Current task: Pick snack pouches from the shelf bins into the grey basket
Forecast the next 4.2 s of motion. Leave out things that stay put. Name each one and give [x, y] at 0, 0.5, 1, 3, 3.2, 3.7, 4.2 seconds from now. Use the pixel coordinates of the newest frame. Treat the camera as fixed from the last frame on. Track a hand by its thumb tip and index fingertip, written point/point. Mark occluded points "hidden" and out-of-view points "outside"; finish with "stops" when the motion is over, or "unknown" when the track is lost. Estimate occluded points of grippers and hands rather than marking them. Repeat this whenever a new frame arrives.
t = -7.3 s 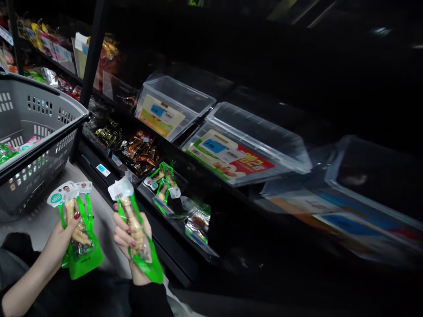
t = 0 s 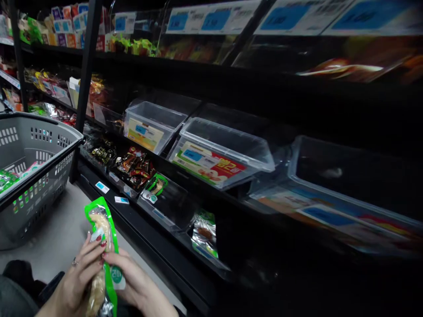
green snack pouch: [98, 264] [89, 258] [94, 287] [102, 271] [104, 277] [95, 268] [88, 267]
green snack pouch: [108, 240] [127, 211] [121, 226] hidden [131, 218] [133, 222] [116, 234]
left hand: [92, 289]/[103, 266] [100, 250]/[101, 246] [101, 265]/[111, 267] [105, 266]/[120, 267] [114, 279]/[121, 270] [107, 263]/[108, 250] [100, 254]/[101, 244]
right hand: [103, 253]/[97, 247] [126, 221]/[123, 215] [116, 235]/[116, 236] unknown

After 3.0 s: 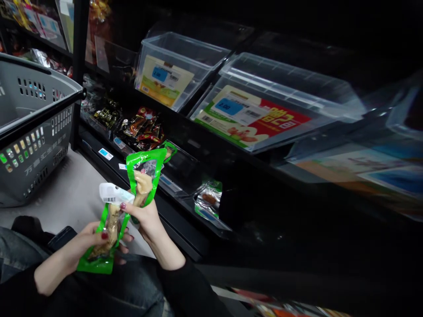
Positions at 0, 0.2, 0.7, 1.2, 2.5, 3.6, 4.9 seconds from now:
green snack pouch: [107, 229] [109, 234] [99, 226] [92, 225] [106, 231] [101, 218] [91, 231]
green snack pouch: hidden [139, 180] [140, 184] [122, 196] [119, 229] [112, 207] [108, 237]
left hand: [110, 225]/[126, 225] [120, 236]/[126, 228] [112, 222]/[112, 210] [104, 214]/[105, 206] [114, 227]/[117, 215] [109, 230]/[108, 207] [114, 230]/[109, 206]

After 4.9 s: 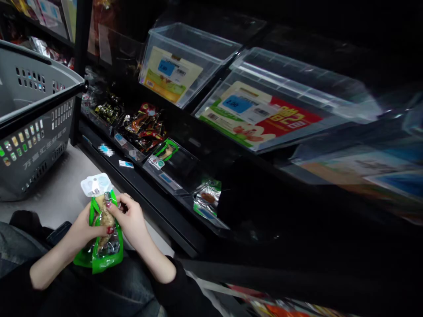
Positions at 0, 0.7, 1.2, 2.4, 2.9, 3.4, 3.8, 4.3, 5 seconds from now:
green snack pouch: [91, 227] [97, 228] [99, 205] [98, 250] [99, 247] [100, 254] [99, 259] [102, 246] [89, 262]
green snack pouch: [108, 233] [116, 217] [121, 225] [117, 230] [112, 214] [116, 210] [141, 222] [113, 234] [112, 243]
left hand: [114, 227]/[109, 202] [113, 235]/[115, 207] [102, 216]/[101, 187] [106, 225]/[129, 229] [102, 240]/[126, 221] [104, 241]/[126, 218] [113, 247]/[127, 222] [123, 235]/[117, 205] [114, 265]/[127, 232]
right hand: [109, 203]/[113, 210] [113, 199]/[115, 199] [134, 192]/[140, 204] [117, 198]/[119, 204] [125, 193]/[123, 199] [119, 200]/[120, 197] [158, 187]/[154, 176] [120, 206]/[112, 208] [125, 204]/[127, 206]

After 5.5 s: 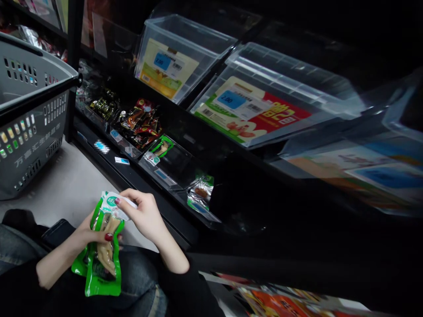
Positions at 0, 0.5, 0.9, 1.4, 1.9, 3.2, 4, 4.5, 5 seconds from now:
green snack pouch: [87, 247] [88, 240] [85, 225] [88, 205] [91, 213] [89, 215] [97, 229] [99, 234] [100, 241]
green snack pouch: [108, 245] [107, 234] [97, 214] [128, 189] [126, 189] [142, 207] [87, 151] outside hidden
left hand: [115, 237]/[115, 211] [110, 217]/[111, 208] [93, 200]/[96, 190] [88, 195]/[90, 179] [96, 200]/[99, 188] [95, 201]/[97, 196] [101, 204]/[103, 202] unknown
right hand: [117, 199]/[115, 203] [111, 199]/[114, 195] [87, 233]/[91, 193] [131, 189]/[124, 177] [127, 188]/[121, 179] [134, 185]/[119, 182] [104, 126]/[108, 131] [20, 80]/[11, 73] [110, 195]/[106, 189]

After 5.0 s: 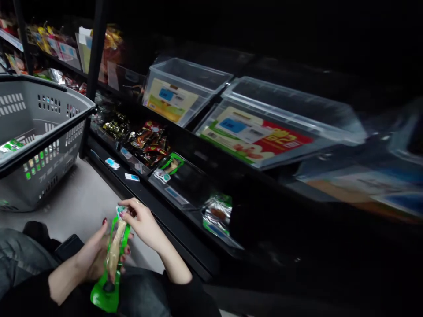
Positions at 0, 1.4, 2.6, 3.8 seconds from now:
green snack pouch: [113, 259] [122, 252] [133, 246] [117, 246]
left hand: [110, 220]/[131, 235] [122, 240]/[142, 244] [135, 275]/[138, 263] [114, 265]/[125, 223]
right hand: [122, 212]/[118, 206] [136, 211]/[136, 207] [137, 201]/[139, 205] [140, 204]/[133, 195]

